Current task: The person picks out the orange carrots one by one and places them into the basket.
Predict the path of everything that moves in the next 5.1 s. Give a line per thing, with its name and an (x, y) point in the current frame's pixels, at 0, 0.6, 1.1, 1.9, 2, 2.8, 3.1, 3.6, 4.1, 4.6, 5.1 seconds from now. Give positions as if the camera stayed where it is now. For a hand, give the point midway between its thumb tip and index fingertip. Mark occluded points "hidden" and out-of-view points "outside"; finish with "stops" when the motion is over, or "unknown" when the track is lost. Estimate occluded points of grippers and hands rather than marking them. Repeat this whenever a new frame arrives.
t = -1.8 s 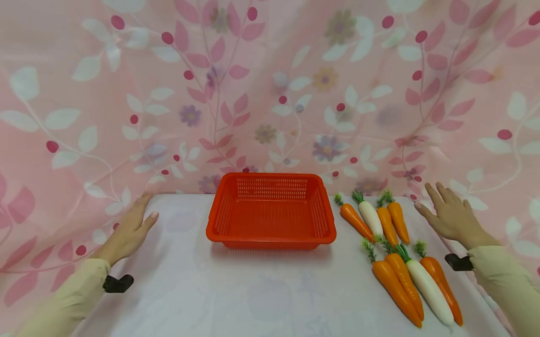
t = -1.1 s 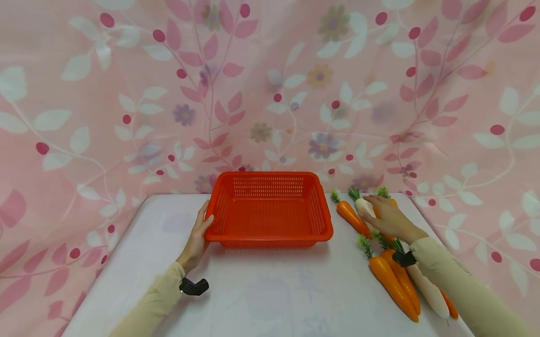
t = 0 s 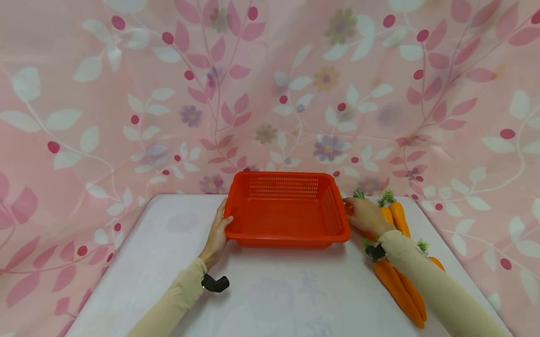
orange carrot with green top: (364, 230) (364, 227) (363, 225) (361, 215) (361, 213) (362, 195) (351, 187) (330, 188) (307, 193) (287, 199) (273, 201)
right hand: (341, 209) (348, 207) (348, 210) (358, 202) (359, 201) (364, 181) (355, 172) (332, 172) (309, 177) (290, 182) (276, 185)

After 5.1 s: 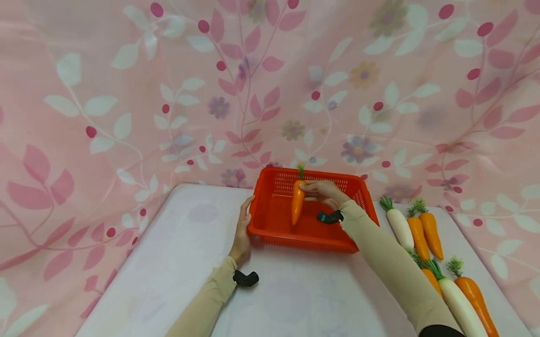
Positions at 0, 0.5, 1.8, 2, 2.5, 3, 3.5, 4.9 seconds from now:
orange carrot with green top: (297, 201) (292, 205) (277, 211) stops
right hand: (300, 184) (294, 189) (278, 195) (277, 195) (276, 196) (279, 195) (306, 189) (410, 249)

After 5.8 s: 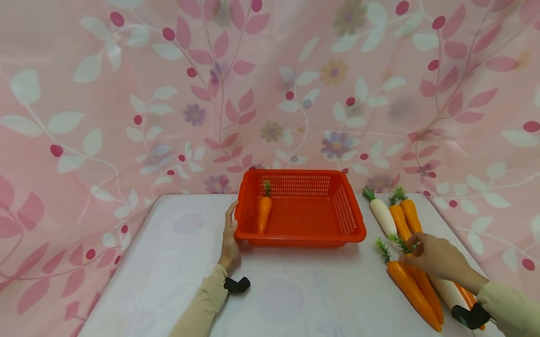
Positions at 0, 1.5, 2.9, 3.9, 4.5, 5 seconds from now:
orange carrot with green top: (412, 292) (409, 294) (373, 217) (312, 199) (290, 205) (283, 211)
right hand: (404, 257) (388, 275) (370, 196) (315, 181) (293, 189) (284, 197)

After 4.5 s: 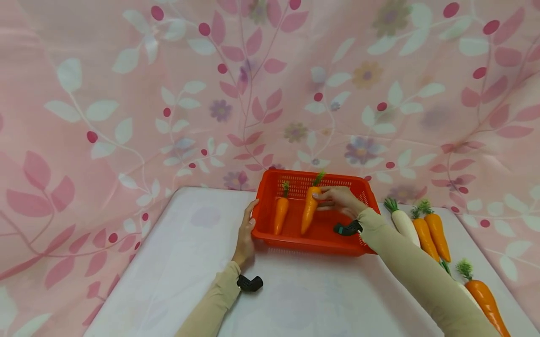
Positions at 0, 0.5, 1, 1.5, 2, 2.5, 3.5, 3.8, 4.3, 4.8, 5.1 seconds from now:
orange carrot with green top: (310, 209) (302, 214) (297, 216) stops
right hand: (314, 193) (303, 200) (298, 203) (294, 205) (294, 206) (295, 206) (369, 209) (394, 231) (417, 263) (431, 276) (431, 282)

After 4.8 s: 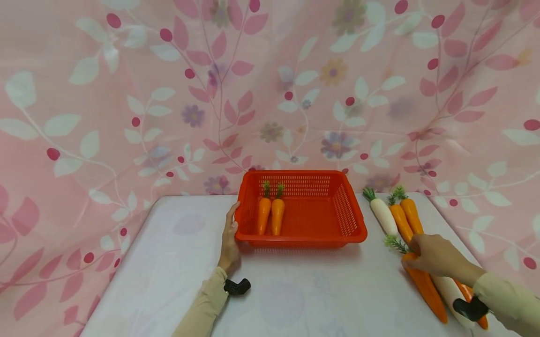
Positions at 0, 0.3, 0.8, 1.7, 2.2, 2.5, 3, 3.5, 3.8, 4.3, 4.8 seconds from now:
orange carrot with green top: (424, 286) (424, 286) (421, 289) (402, 275) (389, 243) (377, 223) (356, 206) (331, 204) (320, 203) (309, 208) (299, 210)
right hand: (408, 258) (408, 263) (397, 266) (393, 248) (386, 218) (377, 199) (357, 183) (334, 181) (323, 183) (311, 187) (299, 191)

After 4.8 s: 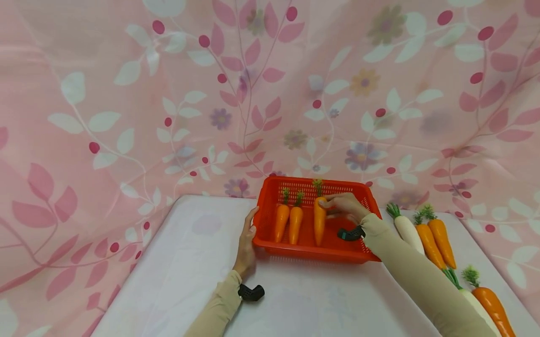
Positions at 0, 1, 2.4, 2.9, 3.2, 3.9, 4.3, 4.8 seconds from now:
orange carrot with green top: (320, 220) (312, 226) stops
right hand: (319, 200) (313, 211) (308, 211) (321, 205) (347, 193) (423, 221) (439, 237) (434, 238)

